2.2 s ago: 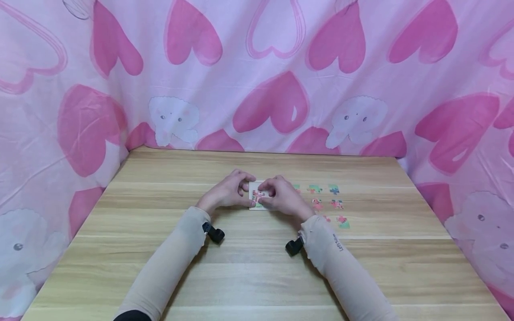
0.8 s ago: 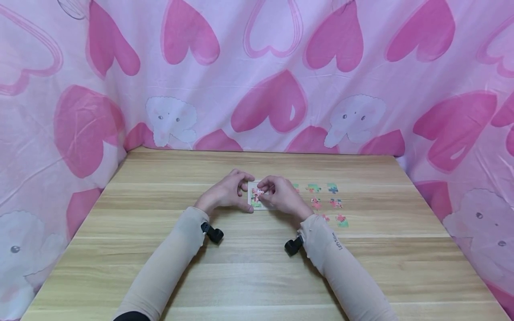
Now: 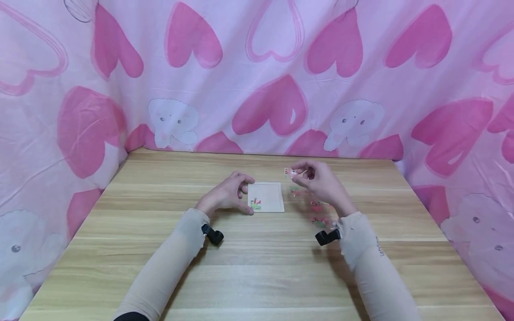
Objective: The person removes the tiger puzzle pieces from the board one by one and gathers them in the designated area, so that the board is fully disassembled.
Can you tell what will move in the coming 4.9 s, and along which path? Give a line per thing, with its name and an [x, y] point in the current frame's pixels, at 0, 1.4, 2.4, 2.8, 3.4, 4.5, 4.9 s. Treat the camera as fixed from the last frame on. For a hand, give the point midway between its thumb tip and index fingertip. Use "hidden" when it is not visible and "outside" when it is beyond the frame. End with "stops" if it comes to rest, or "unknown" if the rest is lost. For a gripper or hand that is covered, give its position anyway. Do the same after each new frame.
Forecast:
pink and white puzzle piece: [291, 173] [297, 205] stops
right hand: [293, 175] [300, 207] [300, 208] [300, 208] [291, 197] [264, 191] [260, 200]

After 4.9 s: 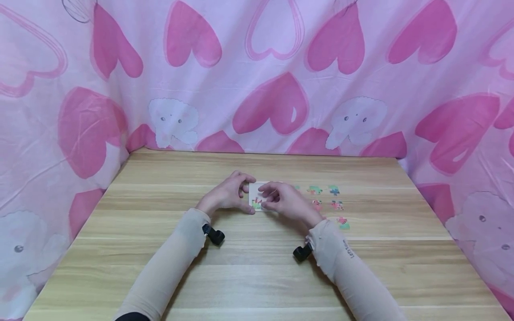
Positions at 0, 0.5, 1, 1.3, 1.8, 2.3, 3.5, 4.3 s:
green and red corner puzzle piece: [257, 204] [257, 204] [257, 204] [257, 204] [257, 204] [258, 203] [287, 185] [300, 218]
right hand: [261, 200] [258, 204] [258, 205] [258, 205] [258, 205] [258, 205] [289, 185] [302, 220]

